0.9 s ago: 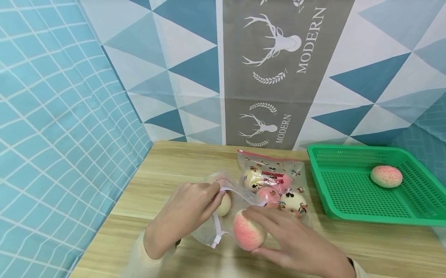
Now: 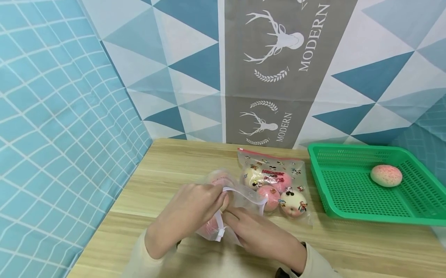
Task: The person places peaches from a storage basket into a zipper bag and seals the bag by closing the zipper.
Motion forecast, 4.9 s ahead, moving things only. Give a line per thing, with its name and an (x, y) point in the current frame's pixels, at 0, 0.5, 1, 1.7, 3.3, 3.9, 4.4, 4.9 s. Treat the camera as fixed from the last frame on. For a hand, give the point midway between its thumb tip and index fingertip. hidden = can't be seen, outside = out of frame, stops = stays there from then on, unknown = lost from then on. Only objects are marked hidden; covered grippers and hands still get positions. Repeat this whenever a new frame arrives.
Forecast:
pink and cream peach: (386, 175) (386, 175) (386, 175) (386, 175) (384, 180) (377, 179) (356, 184) (302, 212)
right hand: (223, 226) (241, 218) (271, 199) (330, 173) (381, 173) (374, 175) (352, 184) (302, 215)

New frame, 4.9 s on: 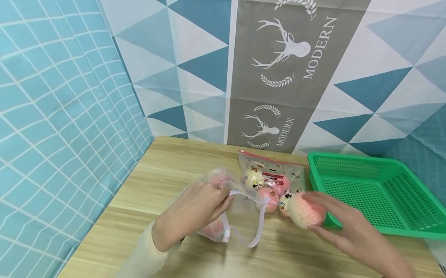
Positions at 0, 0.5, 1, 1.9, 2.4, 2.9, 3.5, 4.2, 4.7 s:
translucent zipper bag with white slider: (228, 207) (225, 205) (225, 204) (218, 208) (223, 203) (222, 190) (222, 190) (215, 202) (218, 197)
pink and cream peach: (213, 226) (213, 226) (213, 226) (213, 226) (215, 214) (204, 207) (198, 213) (191, 216) (196, 214)
pink and cream peach: (306, 211) (245, 215) (235, 216) (233, 220) (237, 215) (242, 190) (247, 198) (243, 205) (244, 199)
left hand: (220, 202) (219, 198) (221, 196) (219, 240) (211, 228) (183, 177) (200, 170) (201, 179) (201, 175)
right hand: (304, 216) (243, 222) (235, 224) (251, 205) (260, 196) (277, 170) (265, 161) (205, 173) (219, 168)

